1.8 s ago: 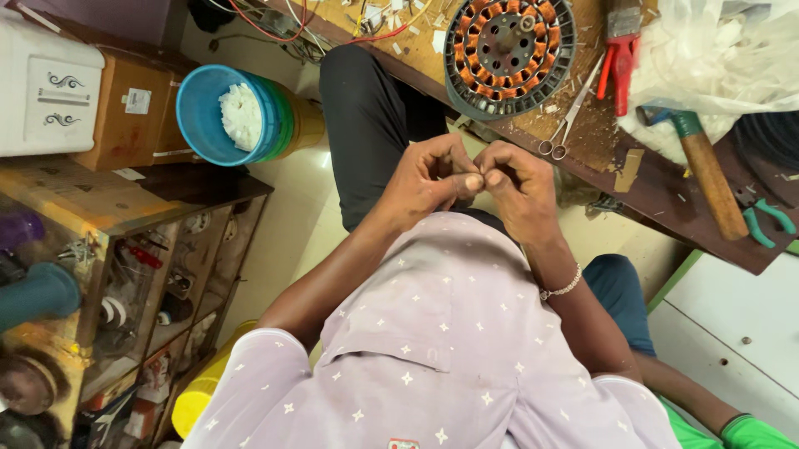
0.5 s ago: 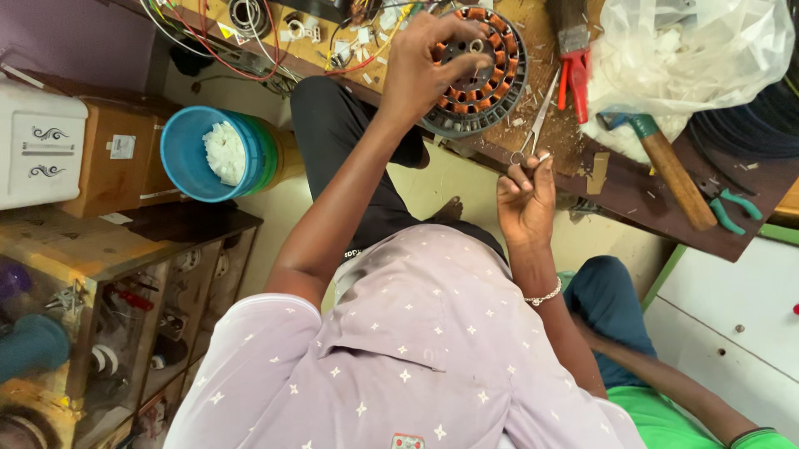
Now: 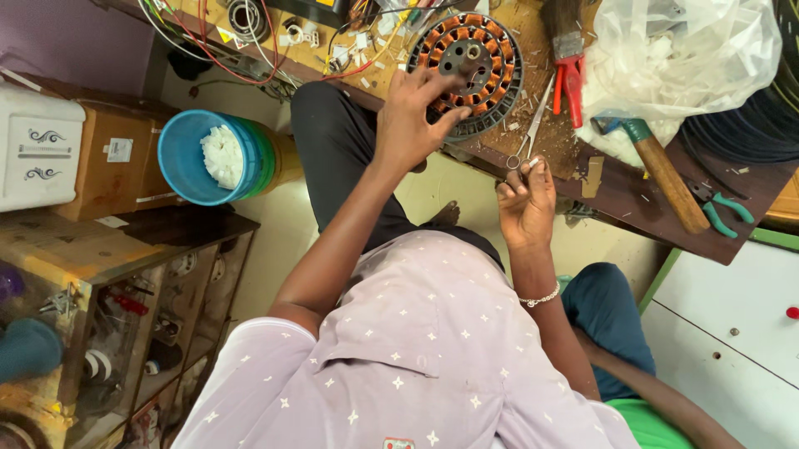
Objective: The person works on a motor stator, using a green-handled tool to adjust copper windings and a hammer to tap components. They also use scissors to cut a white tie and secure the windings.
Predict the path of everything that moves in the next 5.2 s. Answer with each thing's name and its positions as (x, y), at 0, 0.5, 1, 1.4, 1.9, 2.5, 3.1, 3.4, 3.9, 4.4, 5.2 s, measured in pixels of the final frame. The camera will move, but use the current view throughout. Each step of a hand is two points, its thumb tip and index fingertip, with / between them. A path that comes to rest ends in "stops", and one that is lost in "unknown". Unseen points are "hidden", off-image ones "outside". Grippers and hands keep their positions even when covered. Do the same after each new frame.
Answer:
small white insulation piece: (534, 162) (543, 139) (492, 92) (495, 97) hidden hidden hidden hidden hidden hidden hidden
small white insulation piece: hidden hidden hidden hidden hidden hidden (399, 108) (404, 122) (414, 148) (453, 189) (456, 183)
left hand: (463, 108)/(456, 84) (443, 96)/(443, 97) (438, 109)/(436, 109) (432, 106)/(430, 106) (379, 89)/(381, 88) (383, 113)/(396, 77) (383, 126)/(391, 110) (383, 129)/(391, 114) (407, 151)/(409, 139) (445, 185)/(439, 183) (450, 182)/(451, 181)
right hand: (542, 166)/(536, 167) (553, 133)/(554, 131) (498, 96)/(504, 93) (506, 100)/(507, 97) (509, 101)/(499, 101) (530, 151)/(535, 155) (548, 151)/(551, 153) (562, 158)/(562, 160) (495, 186)/(490, 182) (456, 192)/(458, 184) (467, 184)/(461, 177)

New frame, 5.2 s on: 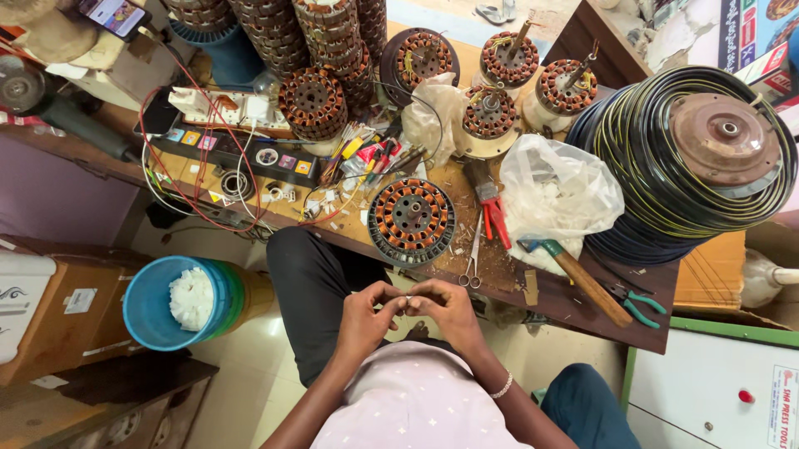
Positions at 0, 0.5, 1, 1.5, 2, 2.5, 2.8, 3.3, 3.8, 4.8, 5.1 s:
small white insulation piece: (407, 301) (413, 288) (525, 260) (568, 276) (584, 279) (496, 264) (438, 232) hidden hidden hidden hidden
left hand: (402, 300)/(403, 300) (410, 297)/(412, 293) (396, 257)/(394, 253) (387, 228)/(383, 215) (393, 243)/(390, 235) (398, 244)/(393, 239) (396, 241)/(389, 237) (395, 239)/(386, 234) (385, 227)/(372, 224) (334, 201)/(351, 201) (321, 201)/(350, 204)
right hand: (416, 301)/(411, 296) (421, 294)/(418, 293) (522, 264)/(523, 265) (573, 282)/(567, 278) (588, 287)/(580, 285) (506, 265)/(506, 263) (439, 228)/(441, 226) (429, 234)/(430, 230) (424, 234)/(421, 231) (426, 217)/(427, 214) (424, 219)/(427, 211)

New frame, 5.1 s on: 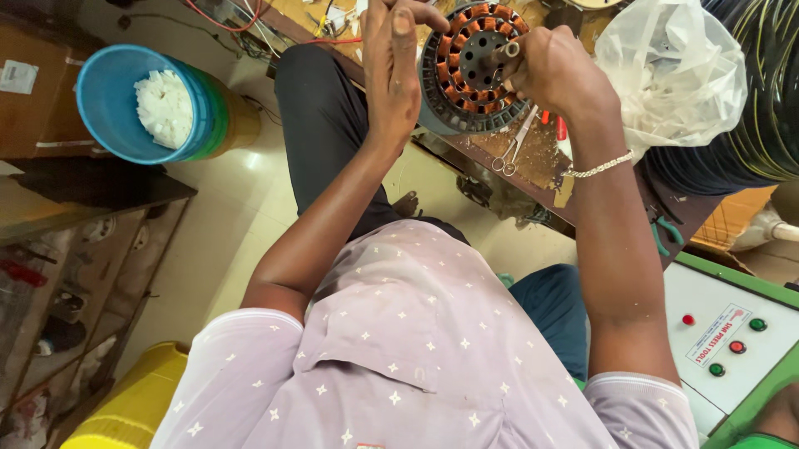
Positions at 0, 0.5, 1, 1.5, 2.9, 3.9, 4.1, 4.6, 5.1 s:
left hand: (399, 20)/(436, 33) (475, 34)/(466, 24) (507, 75)/(503, 59) (515, 82)/(528, 57) (458, 106)/(457, 100) (484, 181)/(477, 170) (477, 177)/(474, 169) (478, 151)/(478, 144) (501, 149)/(503, 130)
right hand: (519, 77)/(526, 65) (507, 67)/(521, 33) (555, 188)/(562, 193) (598, 156)/(593, 160) (550, 131)/(551, 131) (502, 186)/(509, 175) (497, 184)/(505, 174) (517, 179)/(520, 180) (591, 184)/(583, 186)

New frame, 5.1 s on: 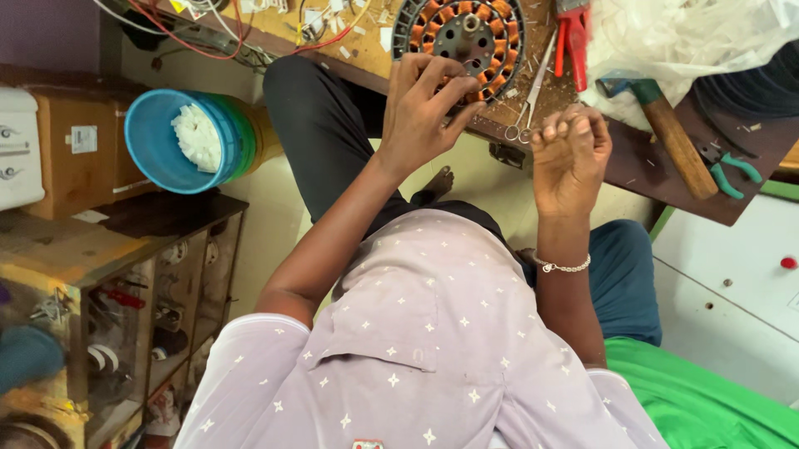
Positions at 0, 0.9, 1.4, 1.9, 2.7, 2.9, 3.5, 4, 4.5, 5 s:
left hand: (478, 106)/(473, 85) (487, 91)/(484, 80) (479, 88)/(469, 56) (479, 88)/(471, 59) (483, 107)/(479, 92) (467, 89)/(461, 76) (473, 89)/(463, 80) (478, 87)/(466, 48) (480, 84)/(465, 49) (480, 86)/(468, 57)
right hand: (582, 122)/(576, 126) (545, 111)/(545, 118) (522, 74)/(526, 75) (503, 73)/(511, 78) (502, 103)/(514, 105) (534, 93)/(547, 97) (539, 72)/(547, 79) (501, 88)/(514, 92) stops

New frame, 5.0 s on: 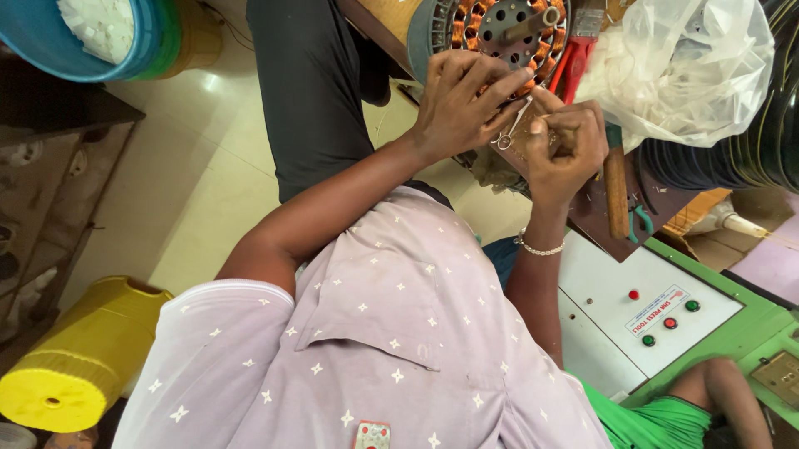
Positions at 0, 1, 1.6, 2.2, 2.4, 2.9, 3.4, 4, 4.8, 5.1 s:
right hand: (537, 118)/(549, 124) (536, 110)/(550, 120) (535, 111)/(550, 119) (537, 110)/(551, 119) (536, 107)/(547, 113) (532, 98)/(543, 98) (531, 97)/(544, 100) (542, 136)/(556, 102) (516, 156)/(524, 118) (500, 176)/(502, 141)

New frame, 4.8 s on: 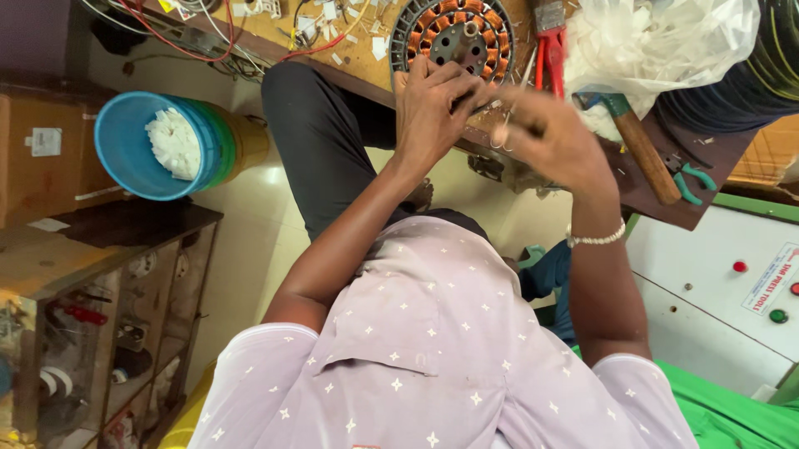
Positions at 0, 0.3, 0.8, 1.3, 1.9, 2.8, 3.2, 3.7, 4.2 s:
motor stator with copper windings: (453, 47) (453, 47) (453, 47) (453, 47) (453, 47) (453, 47) (453, 47) (453, 47) (471, 45)
left hand: (484, 102)/(480, 90) (486, 94)/(485, 83) (499, 103)/(500, 92) (508, 101)/(509, 87) (509, 104)/(508, 92) (495, 101)/(495, 88) (499, 94)/(499, 84) (494, 86)/(492, 71) (397, 21)/(419, 29)
right hand: (499, 135)/(497, 100) (490, 157)/(483, 127) (508, 138)/(500, 98) (535, 113)/(544, 74) (518, 144)/(521, 132) (505, 104)/(513, 91) (529, 107)/(523, 108) (598, 121)/(595, 118) (536, 77)/(517, 60)

